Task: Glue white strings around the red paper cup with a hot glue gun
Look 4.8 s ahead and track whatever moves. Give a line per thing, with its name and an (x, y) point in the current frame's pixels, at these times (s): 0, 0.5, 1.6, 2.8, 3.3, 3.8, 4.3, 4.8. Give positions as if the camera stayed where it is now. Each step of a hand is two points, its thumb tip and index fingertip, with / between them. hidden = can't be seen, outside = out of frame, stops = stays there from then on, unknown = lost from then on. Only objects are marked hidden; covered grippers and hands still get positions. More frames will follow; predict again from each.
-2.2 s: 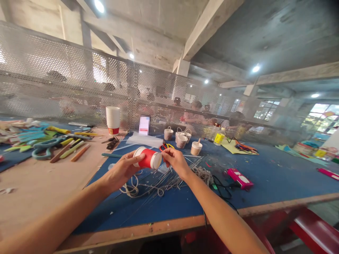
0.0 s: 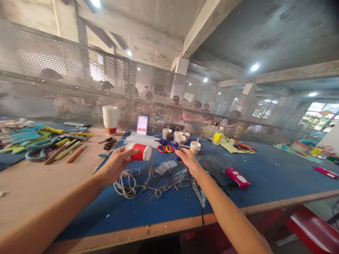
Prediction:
blue hot glue gun: (173, 147) (173, 142) (170, 153) (167, 157) stops
right hand: (175, 150)/(175, 152) (172, 151)/(172, 152) (165, 159)/(165, 163) (164, 162)/(166, 162) (164, 161)/(168, 162) stops

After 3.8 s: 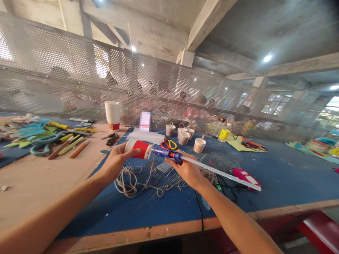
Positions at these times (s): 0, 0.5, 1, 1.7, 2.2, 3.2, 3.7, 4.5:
blue hot glue gun: (170, 155) (170, 154) (171, 153) (172, 153) (175, 148) (175, 152) (174, 156) hidden
right hand: (167, 159)/(172, 160) (167, 159)/(172, 161) (168, 158)/(172, 159) (168, 157)/(172, 156) (169, 155)/(172, 158) (174, 155)/(180, 164) (174, 158)/(180, 161) (160, 149)/(161, 150)

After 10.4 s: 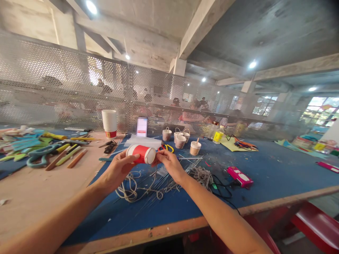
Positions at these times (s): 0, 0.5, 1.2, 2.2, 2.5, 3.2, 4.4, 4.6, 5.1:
blue hot glue gun: hidden hidden hidden (171, 161) (176, 148) (175, 148) (166, 162) stops
right hand: (155, 154)/(156, 157) (156, 156)/(156, 156) (158, 154)/(156, 155) (174, 165)/(183, 169) (179, 152)/(180, 158) (171, 157)/(169, 157) (165, 166)/(168, 165) stops

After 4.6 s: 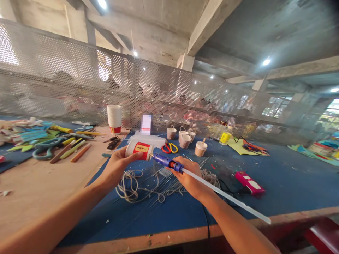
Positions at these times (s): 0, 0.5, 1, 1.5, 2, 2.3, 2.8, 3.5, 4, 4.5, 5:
blue hot glue gun: (169, 163) (169, 164) (169, 164) (171, 162) (172, 161) (173, 160) (173, 159) (175, 157) (183, 146) (176, 156) (174, 160)
left hand: (145, 152)/(144, 150) (144, 152)/(144, 150) (145, 153)/(145, 149) (145, 154)/(145, 149) (145, 155)/(145, 149) (146, 157)/(146, 150) (146, 158)/(147, 150) (147, 159)/(146, 151) (143, 153)/(143, 148) (143, 151)/(143, 148) (143, 150)/(143, 149)
right hand: (169, 168)/(171, 166) (171, 167)/(172, 167) (170, 168)/(172, 167) (171, 167)/(174, 165) (172, 165)/(175, 166) (173, 163)/(176, 165) (173, 163)/(176, 165) (173, 161)/(178, 163) (180, 152)/(182, 155) (175, 161)/(179, 166) (176, 162)/(180, 167)

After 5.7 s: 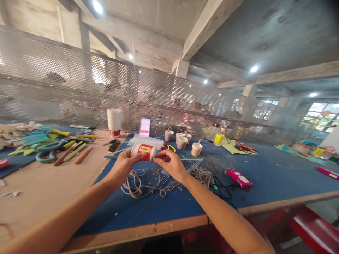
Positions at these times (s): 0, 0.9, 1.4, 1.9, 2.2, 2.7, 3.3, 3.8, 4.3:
red and white paper cup: (144, 152) (147, 157) (149, 159) stops
left hand: (147, 153)/(147, 151) (151, 158)/(152, 155) (151, 159)/(153, 157) (152, 160)/(153, 156) (152, 160)/(154, 156) (153, 161)/(154, 156) (151, 161)/(153, 157) stops
right hand: (154, 160)/(156, 158) (159, 157)/(159, 157) (160, 156)/(161, 156) (162, 155)/(162, 156) stops

